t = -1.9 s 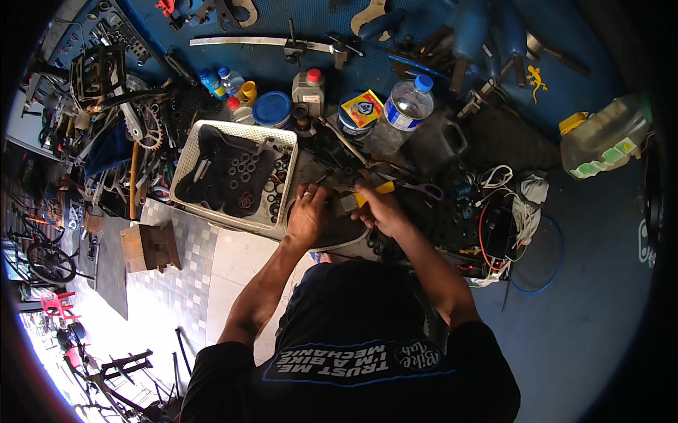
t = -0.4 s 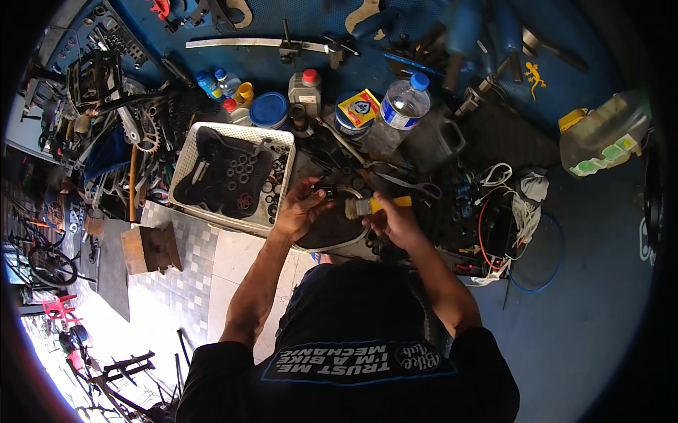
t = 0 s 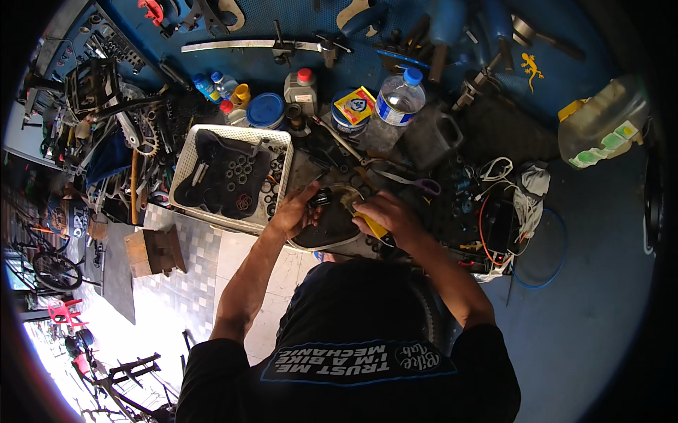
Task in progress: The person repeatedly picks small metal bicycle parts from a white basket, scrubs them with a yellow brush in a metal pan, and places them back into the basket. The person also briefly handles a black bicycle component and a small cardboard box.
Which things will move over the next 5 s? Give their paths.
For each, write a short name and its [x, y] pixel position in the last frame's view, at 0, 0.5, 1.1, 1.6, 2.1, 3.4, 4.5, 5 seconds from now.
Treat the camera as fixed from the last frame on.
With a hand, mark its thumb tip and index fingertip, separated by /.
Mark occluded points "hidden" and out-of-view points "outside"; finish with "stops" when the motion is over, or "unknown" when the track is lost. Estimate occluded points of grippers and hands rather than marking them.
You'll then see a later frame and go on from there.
yellow-handled brush: [367, 218] [362, 202] [360, 228] [363, 221] [369, 194] [405, 214] stops
black cylindrical bicycle component: [320, 198] [329, 199] [322, 202] [330, 207] hidden hidden [220, 148] [211, 142]
left hand: [316, 183]/[324, 193] [334, 203]/[332, 197] [326, 217]/[326, 193] [334, 219]/[335, 197] [331, 210]/[341, 194] [350, 231]/[349, 205] [225, 156]/[220, 139] [235, 155]/[223, 130]
right hand: [354, 224]/[354, 208] [349, 195]/[352, 203] [350, 232]/[350, 217] [347, 220]/[349, 207] [361, 185]/[357, 194] [401, 204]/[400, 208] stops

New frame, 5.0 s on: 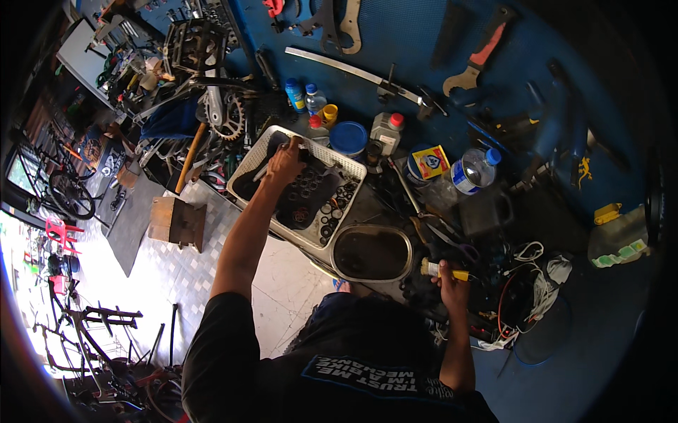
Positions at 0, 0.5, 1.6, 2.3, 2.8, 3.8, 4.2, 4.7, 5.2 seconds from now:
yellow-handled brush: [444, 272] [417, 263] [407, 268] [411, 255] [406, 254] [403, 259] stops
thin metal bolt: hidden hidden [371, 250] [373, 242] [375, 236] [379, 238] [369, 248] stops
left hand: [302, 166]/[299, 139] [328, 171]/[323, 159] [379, 230]/[380, 221] [381, 252]/[383, 234] [377, 243]/[377, 228] [370, 234]/[375, 220] [369, 236]/[369, 224] [370, 243]/[370, 231] [370, 241]/[370, 230]
right hand: [442, 262]/[438, 269] [406, 262]/[409, 255] [398, 267]/[405, 262] [400, 245]/[400, 243] [398, 250]/[398, 243] [394, 254]/[400, 247] [481, 207]/[493, 200] [482, 185]/[501, 180] [486, 182]/[499, 176]

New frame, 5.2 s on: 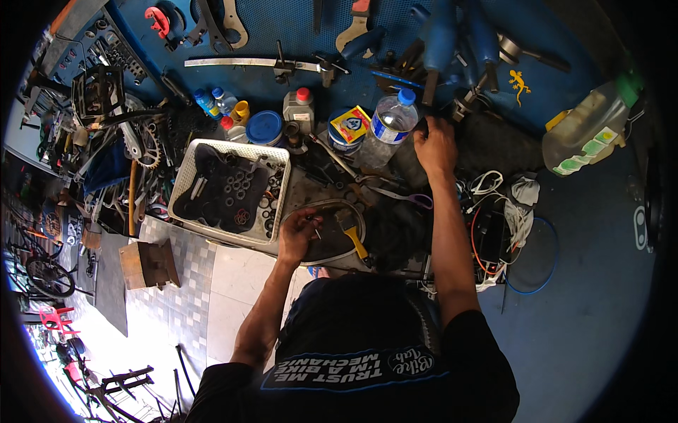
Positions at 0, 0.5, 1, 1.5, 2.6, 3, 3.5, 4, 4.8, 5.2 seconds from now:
thin metal bolt: [317, 233] [316, 233] [318, 232] [317, 228] [318, 230] [323, 230] [325, 226] [321, 221] stops
black plastic jug: [413, 155] [412, 159] [414, 160] [417, 157] [365, 202] [359, 207] [360, 207] [363, 205] [423, 156] [419, 155]
left hand: [316, 221]/[314, 210] [315, 222]/[314, 210] [316, 221]/[314, 209] [314, 219]/[312, 206] [322, 217]/[322, 204] [329, 219]/[327, 207] [329, 220]/[326, 205] [334, 222]/[330, 206] [321, 219]/[320, 206] [318, 222]/[317, 210]
right hand: [414, 127]/[427, 117] [419, 128]/[423, 112] [416, 126]/[425, 117] [426, 144]/[443, 139] [360, 202]/[353, 199] [346, 210]/[344, 205] [344, 209]/[346, 204] [347, 208]/[347, 204] [433, 140]/[446, 134] [442, 135]/[449, 130]

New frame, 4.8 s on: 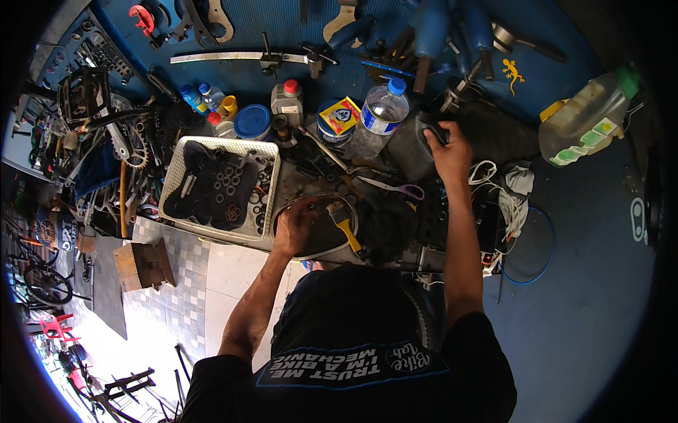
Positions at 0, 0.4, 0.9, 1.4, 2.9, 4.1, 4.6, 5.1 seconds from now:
yellow-handled brush: [344, 226] [344, 226] [344, 226] [344, 226] [349, 212] [350, 224] [345, 220] [353, 221]
thin metal bolt: [311, 207] [310, 211] [309, 225] [311, 221] [309, 216] [312, 210] [314, 222] [314, 224]
right hand: [426, 131]/[440, 125] [436, 126]/[442, 120] [417, 110]/[423, 97] [421, 109]/[428, 101] [333, 210]/[338, 204] [341, 225]/[347, 217] [329, 222]/[330, 213] [339, 219]/[341, 213]

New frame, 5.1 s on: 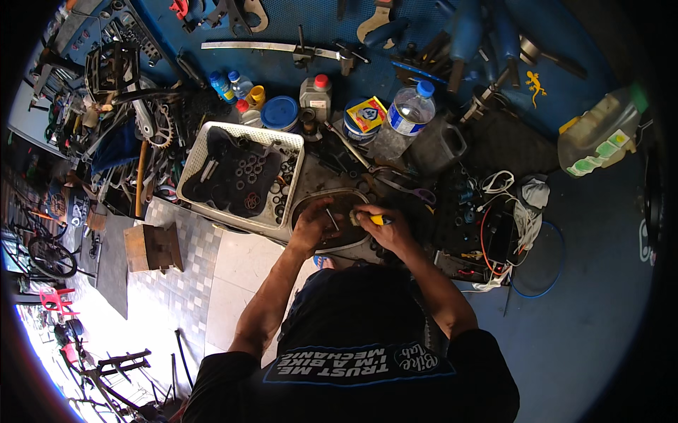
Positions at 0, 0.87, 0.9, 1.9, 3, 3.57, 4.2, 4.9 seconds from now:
yellow-handled brush: [371, 219] [387, 219] [388, 219] [392, 226] [371, 231] [365, 215] [370, 216] [351, 232]
thin metal bolt: [332, 219] [316, 210] [317, 210] hidden [213, 177] stops
thin metal bolt: hidden hidden hidden hidden hidden [335, 230] [328, 208] [328, 209]
left hand: [333, 219]/[332, 202] [346, 220]/[346, 203] [347, 220]/[346, 200] [214, 170]/[215, 167] [327, 176]/[331, 169] [327, 205]/[335, 198] [322, 199]/[328, 189] [332, 209]/[329, 201]
right hand: [358, 216]/[359, 210] [371, 216]/[375, 216] [374, 216]/[378, 216] [380, 222]/[384, 217] [361, 233]/[364, 221] [360, 202]/[355, 209] [358, 214]/[359, 210] [401, 229]/[406, 212]

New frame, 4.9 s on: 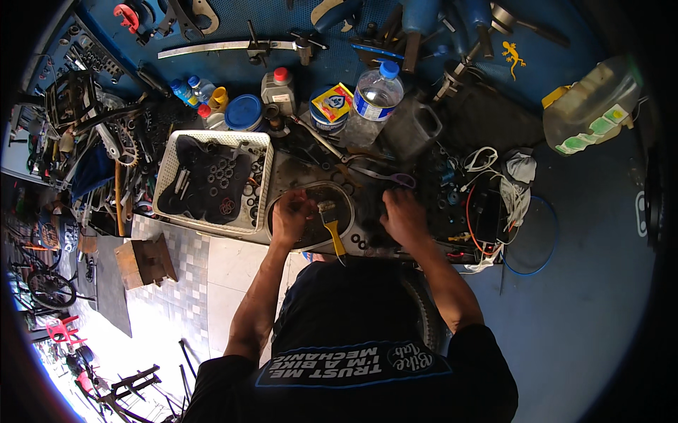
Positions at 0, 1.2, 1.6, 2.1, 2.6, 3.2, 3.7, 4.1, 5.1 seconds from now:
yellow-handled brush: [332, 225] [335, 224] [342, 202] [331, 212] [343, 205] [341, 205] [347, 208] [344, 200] [366, 209]
dark cleaning rag: [381, 208] [409, 172] stops
left hand: [309, 203]/[306, 196] [310, 206]/[306, 186] [312, 213]/[307, 197] [310, 216]/[310, 201] [308, 213]/[309, 198] [307, 212]/[309, 202] [309, 211]/[313, 204] [311, 209]/[308, 203] [326, 202]/[327, 178]
right hand: [383, 217]/[386, 199] [342, 243]/[333, 236] [326, 203]/[335, 195] [324, 220]/[314, 209] [331, 211]/[332, 199] [324, 201]/[327, 202] [334, 207]/[338, 201] [326, 204]/[330, 203] [354, 205]/[356, 205]

